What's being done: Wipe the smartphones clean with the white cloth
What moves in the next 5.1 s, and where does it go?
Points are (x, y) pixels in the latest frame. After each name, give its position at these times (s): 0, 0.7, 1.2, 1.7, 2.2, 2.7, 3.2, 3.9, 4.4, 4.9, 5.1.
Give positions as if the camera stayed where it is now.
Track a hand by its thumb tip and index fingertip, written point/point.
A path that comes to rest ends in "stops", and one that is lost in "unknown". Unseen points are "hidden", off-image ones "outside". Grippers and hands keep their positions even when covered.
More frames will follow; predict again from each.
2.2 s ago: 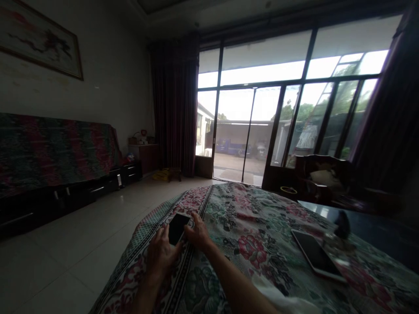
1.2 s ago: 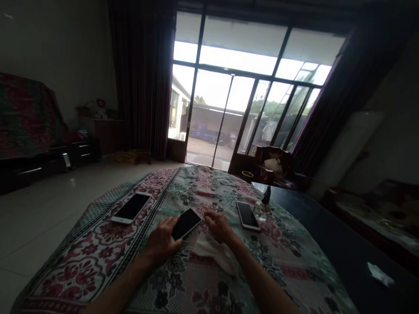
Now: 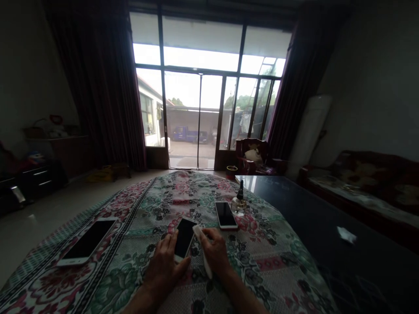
white cloth: (202, 243) (198, 243) (198, 234) (182, 233) (175, 239) (177, 221) (170, 253) (184, 236) (187, 222) (175, 246) (175, 245)
left hand: (184, 255)/(177, 232) (180, 260)/(177, 235) (177, 260)/(179, 239) (174, 259)/(176, 256) (175, 260)/(175, 257) (175, 260)/(175, 257) (168, 261)/(173, 257) (169, 261)/(178, 247) stops
right hand: (203, 232)/(200, 232) (199, 236)/(195, 235) (201, 231)/(197, 228) (187, 231)/(184, 238) (182, 239)/(180, 246) (182, 219)/(181, 225) (179, 249)/(176, 257) (190, 235)/(187, 242) (192, 222)/(192, 228) (186, 251)/(179, 254) (184, 249)/(179, 253)

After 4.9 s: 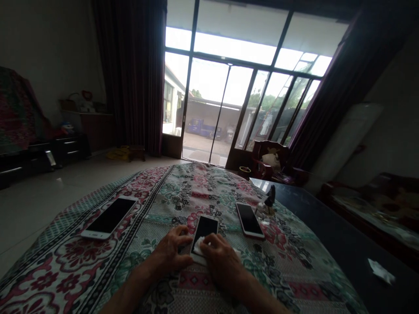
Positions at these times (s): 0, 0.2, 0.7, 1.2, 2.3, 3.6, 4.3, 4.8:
white cloth: (200, 245) (199, 243) (200, 221) (201, 216) (196, 234) (194, 248) (196, 256) (192, 257)
right hand: (208, 252)/(199, 252) (205, 248)/(199, 251) (205, 222)/(200, 226) (206, 218)/(202, 222) (201, 238)/(197, 241) (201, 251)/(196, 257) (202, 257)/(198, 265) (196, 258)/(194, 260)

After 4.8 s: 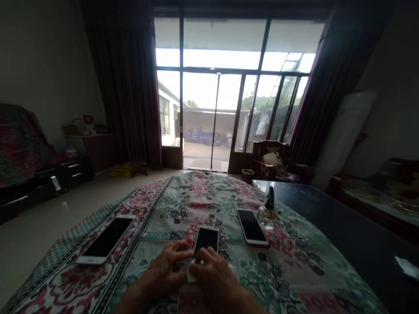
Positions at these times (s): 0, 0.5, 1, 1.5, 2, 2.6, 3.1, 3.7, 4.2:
white smartphone with black screen: (206, 247) (205, 250) stops
white cloth: (192, 273) (209, 282) (213, 253) (212, 228) (205, 260) (200, 235) (201, 243) (198, 246) (198, 230)
right hand: (196, 275)/(195, 277) (212, 275)/(207, 280) (216, 253)/(216, 264) (215, 227)/(214, 236) (209, 263)/(207, 265) (205, 235)/(202, 240) (204, 246)/(202, 250) (203, 248)/(199, 251) (204, 229)/(200, 235)

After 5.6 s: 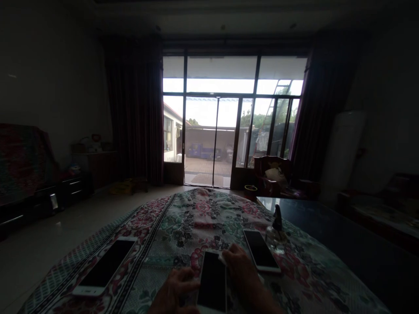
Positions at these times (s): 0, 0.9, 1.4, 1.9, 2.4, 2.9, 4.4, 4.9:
white smartphone with black screen: (213, 280) (208, 266) (208, 265) (208, 265) (207, 263) (206, 265) stops
white cloth: (223, 257) (217, 250) (216, 267) (215, 285) (216, 289) (199, 287) (207, 262) (199, 243)
left hand: outside/(203, 284) (196, 293)/(202, 268) unknown
right hand: (224, 257)/(223, 265) (219, 252)/(216, 258) unknown

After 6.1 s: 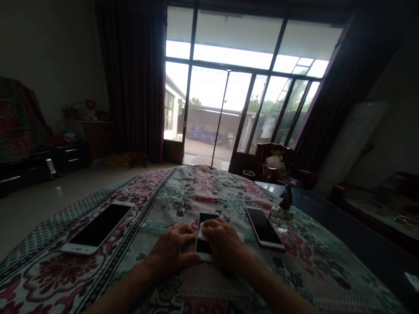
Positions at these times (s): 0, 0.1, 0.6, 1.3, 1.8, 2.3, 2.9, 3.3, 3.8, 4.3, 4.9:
white cloth: (203, 231) (198, 239) (199, 213) (212, 217) (211, 243) (206, 216) (204, 243) (204, 246) (199, 218) (200, 221) (195, 250)
left hand: (200, 259)/(200, 241) (200, 260)/(200, 243) (199, 259)/(198, 242) (199, 256)/(200, 236) (199, 257)/(201, 236) (199, 253)/(202, 237) (198, 255)/(201, 240) (197, 254)/(199, 246) (198, 251)/(202, 249) (193, 252)/(199, 248) (185, 249)/(198, 248)
right hand: (208, 237)/(203, 243) (204, 241)/(199, 246) (203, 216)/(201, 221) (215, 219)/(210, 223) (217, 247)/(210, 251) (210, 219)/(206, 224) (210, 256)/(199, 250) (204, 260)/(196, 250) (202, 220)/(198, 218) (201, 232)/(195, 224) (201, 266)/(189, 250)

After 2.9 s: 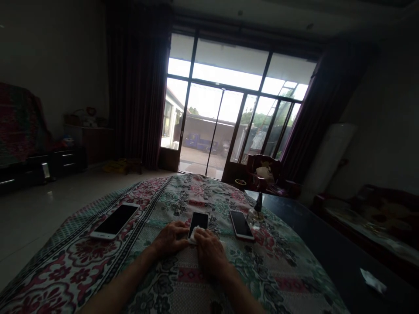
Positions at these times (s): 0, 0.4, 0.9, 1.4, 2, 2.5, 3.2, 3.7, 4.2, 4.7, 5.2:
white cloth: (195, 234) (195, 236) (192, 217) (192, 219) (188, 238) (192, 215) (195, 221) (195, 236) (197, 219) (198, 212) (200, 221)
left hand: (190, 243)/(193, 233) (189, 242)/(191, 237) (190, 240)/(193, 239) (186, 241)/(191, 238) (181, 238)/(190, 238) (185, 241)/(191, 236) (189, 242)/(193, 235) stops
right hand: (199, 243)/(191, 239) (194, 245)/(189, 239) (194, 218)/(191, 218) (193, 227)/(188, 222) (192, 248)/(183, 239) (195, 218)/(190, 216) (198, 232)/(191, 224) (199, 250)/(191, 240) (200, 225)/(194, 221) (201, 215)/(196, 212) (204, 228)/(198, 221)

